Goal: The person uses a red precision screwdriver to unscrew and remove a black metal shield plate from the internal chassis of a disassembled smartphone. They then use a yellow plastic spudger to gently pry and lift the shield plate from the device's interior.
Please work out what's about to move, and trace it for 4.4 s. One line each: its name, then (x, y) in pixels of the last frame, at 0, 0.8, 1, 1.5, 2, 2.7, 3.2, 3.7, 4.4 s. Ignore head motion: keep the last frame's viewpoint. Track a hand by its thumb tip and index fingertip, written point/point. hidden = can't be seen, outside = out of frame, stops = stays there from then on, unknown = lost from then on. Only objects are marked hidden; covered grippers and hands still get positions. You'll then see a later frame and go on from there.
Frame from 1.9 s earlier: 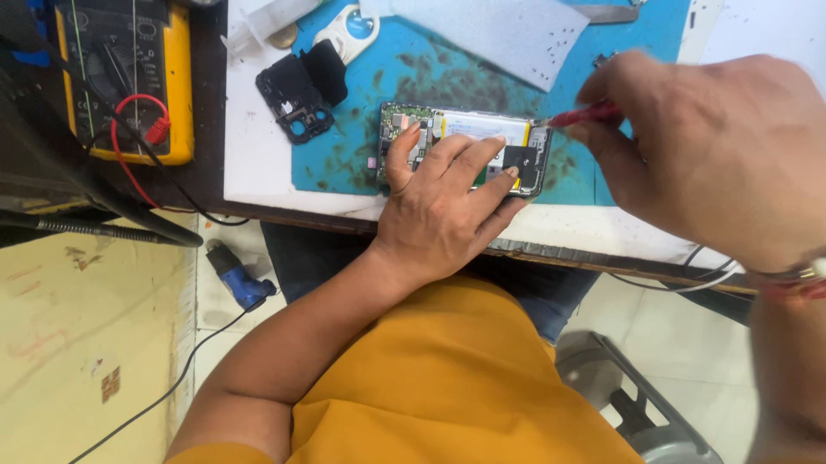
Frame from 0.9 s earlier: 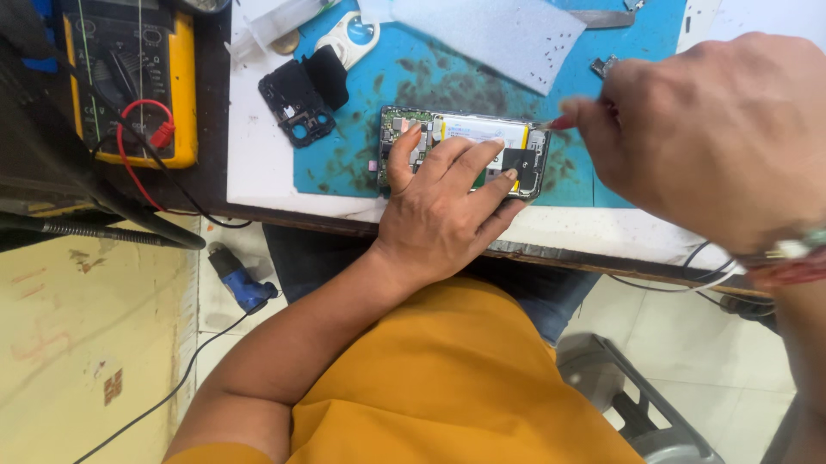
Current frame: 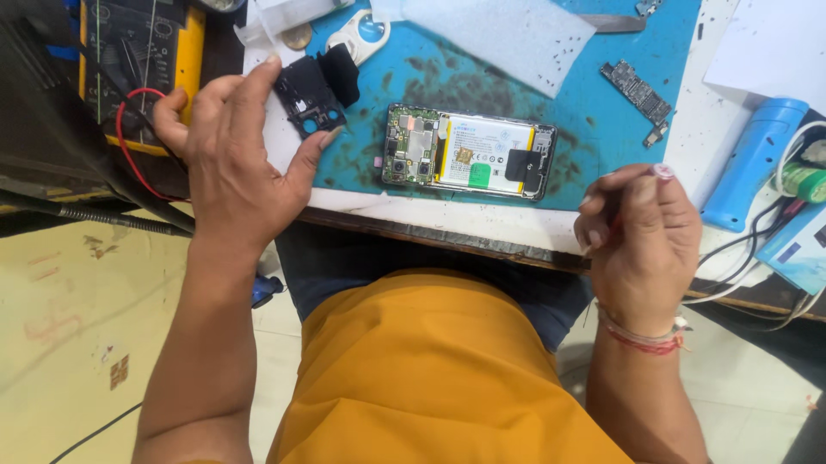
red precision screwdriver: (645, 191) (518, 173) (474, 166) (441, 157) (428, 160) (414, 157) (433, 154) (434, 145) (435, 142)
black shield plate: (314, 93) (420, 149) (413, 149) (406, 143) (406, 138) (399, 142) (404, 145) stops
left hand: (325, 140)/(265, 73) (415, 196)/(400, 107) (413, 198)/(401, 108) (409, 210)/(390, 152) (406, 204)/(392, 157) (401, 206)/(394, 159) (405, 213)/(390, 155) (406, 211)/(390, 150) (402, 209)/(388, 147)
right hand: (655, 182)/(613, 195) (475, 168)/(484, 143) (438, 169)/(447, 133) (406, 180)/(420, 129) (407, 182)/(416, 133) (402, 186)/(400, 113) (411, 178)/(406, 117) (411, 181)/(405, 115) (413, 185)/(411, 118)

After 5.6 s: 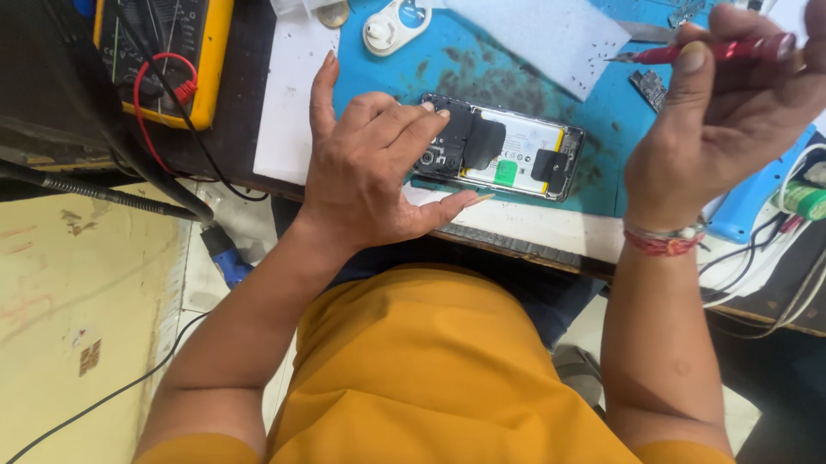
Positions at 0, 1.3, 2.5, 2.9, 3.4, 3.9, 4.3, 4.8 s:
red precision screwdriver: (710, 52) (524, 111) (536, 86) (523, 87) (494, 95) (512, 86) (537, 97) (565, 63)
black shield plate: (458, 139) (457, 136) (463, 136) (465, 135) (462, 135) (466, 136) (485, 145) (497, 132)
opened smartphone: (498, 148) (492, 146) (496, 145) (496, 144) (488, 143) (490, 145) (512, 157) (516, 141)
left hand: (475, 199)/(440, 118) (433, 143)/(426, 137) (468, 185)/(448, 120) (464, 184)/(448, 121) (475, 193)/(448, 109) (476, 188)/(449, 107) (491, 199)/(467, 112) (500, 178)/(473, 97)
right hand: (687, 54)/(778, 15) (520, 111)/(589, 69) (544, 94)/(599, 41) (529, 92)/(567, 46) (497, 87)/(535, 79) (507, 83)/(545, 81) (553, 89)/(576, 80) (574, 45)/(593, 25)

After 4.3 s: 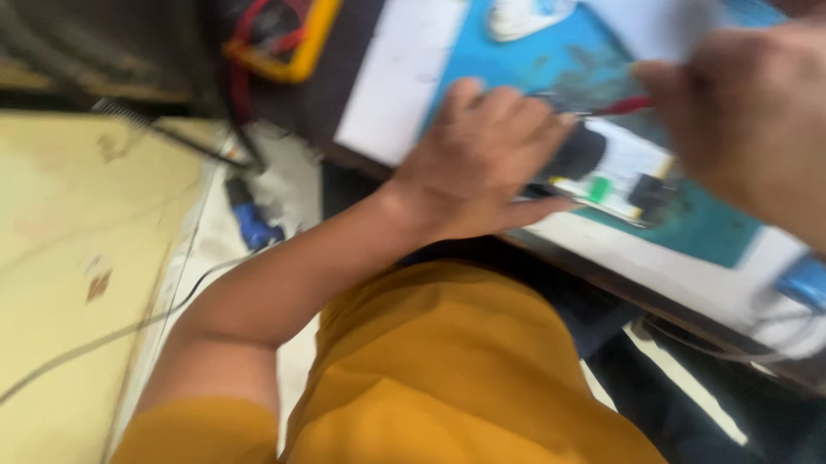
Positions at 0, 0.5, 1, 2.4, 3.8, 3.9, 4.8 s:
red precision screwdriver: (629, 106) (652, 76) hidden (684, 120) (627, 135) (628, 132) (754, 101)
black shield plate: (572, 147) (576, 140) (566, 111) (580, 126) stops
opened smartphone: (599, 162) (601, 148) (600, 118) (608, 145) (583, 144) (584, 146) (569, 144)
left hand: (566, 203)/(560, 111) (575, 183)/(564, 97) (554, 155)/(546, 79) (575, 125)/(580, 104) (566, 187)/(539, 109) (566, 188)/(538, 110) (553, 182)/(534, 113)
right hand: (650, 100)/(675, 95) (668, 60)/(689, 42) (777, 78)/(780, 57) (691, 134)/(765, 106) (614, 136)/(663, 136) (608, 140)/(660, 131) (590, 134)/(637, 124)

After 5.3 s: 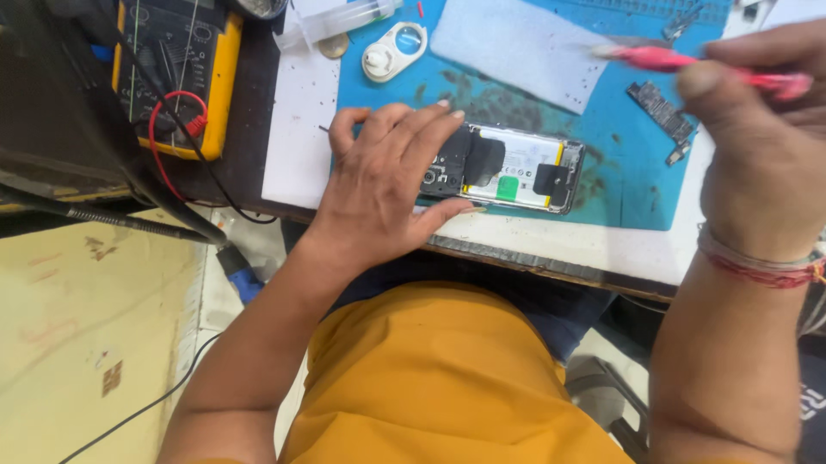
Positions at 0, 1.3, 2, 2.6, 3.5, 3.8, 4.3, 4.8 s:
red precision screwdriver: (697, 67) (708, 81) (676, 99) (657, 118) (585, 155) (563, 141) (533, 130) (504, 118)
opened smartphone: (501, 166) (561, 160) (561, 160) (561, 160) (545, 157) (537, 158) (529, 155) (512, 163)
left hand: (469, 212)/(453, 117) (571, 156)/(552, 61) (520, 95)/(523, 89) (552, 141)/(539, 115) (516, 214)/(499, 85) (507, 209)/(481, 92) (511, 204)/(478, 90) (499, 201)/(472, 94)
right hand: (676, 86)/(705, 69) (718, 79)/(778, 62) (673, 94)/(754, 63) (673, 116)/(747, 88) (587, 163)/(641, 122) (559, 152)/(601, 112) (516, 124)/(542, 95) (506, 124)/(545, 113)

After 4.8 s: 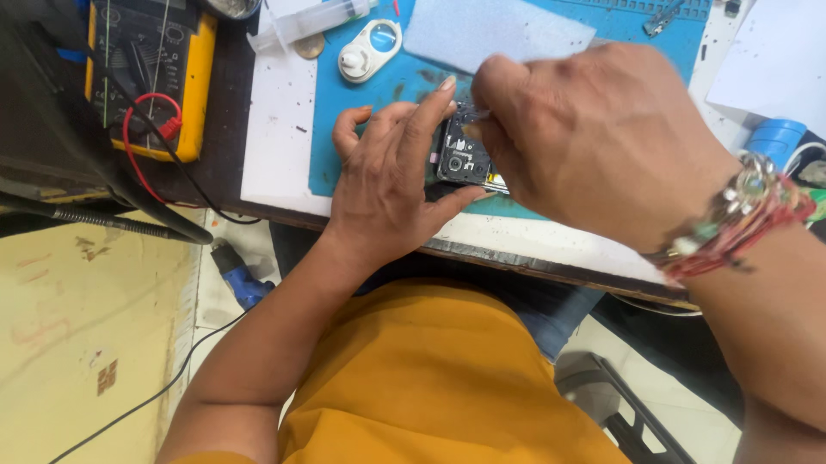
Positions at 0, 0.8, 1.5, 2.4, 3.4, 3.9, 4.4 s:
red precision screwdriver: (478, 115) (580, 78) (677, 43) (694, 46) (633, 67) (640, 59) (603, 68)
opened smartphone: (493, 160) (482, 159) (535, 155) stops
left hand: (482, 198)/(447, 90) (483, 197)/(452, 88) (499, 204)/(470, 97) (553, 175)/(537, 50) (557, 177)/(558, 34) stops
right hand: (479, 121)/(520, 109) (483, 102)/(545, 122) (724, 33)/(747, 23) (659, 48)/(678, 22) (618, 76)/(613, 67) (619, 68)/(619, 63) (616, 90)/(597, 70)

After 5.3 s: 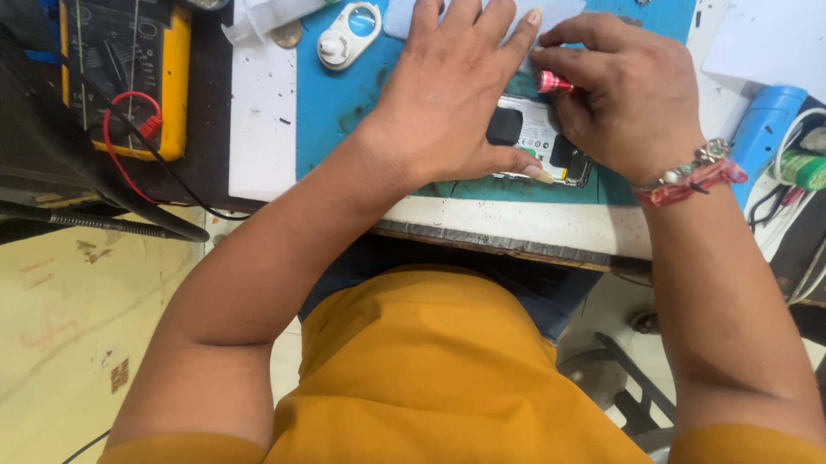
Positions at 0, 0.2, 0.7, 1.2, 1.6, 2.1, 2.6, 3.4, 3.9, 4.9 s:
red precision screwdriver: (556, 82) (575, 96) (710, 40) (668, 73) (639, 102) (597, 138) (546, 153) (516, 155) (487, 161) (694, 55)
left hand: (530, 164)/(527, 6) (529, 169)/(523, 12) (537, 153)/(514, 33) (528, 151)/(515, 96) (525, 140)/(519, 129) (501, 134)/(494, 126) (496, 193)/(465, 114) (480, 186)/(448, 122) (475, 189)/(442, 123) (477, 188)/(446, 129)
right hand: (563, 88)/(542, 67) (572, 94)/(561, 85) (679, 53)/outside (655, 77)/(754, 46) (635, 104)/(734, 68) (575, 137)/(672, 125) (546, 165)/(609, 129) (477, 153)/(518, 133) (510, 164)/(572, 170) (658, 87)/(677, 55)

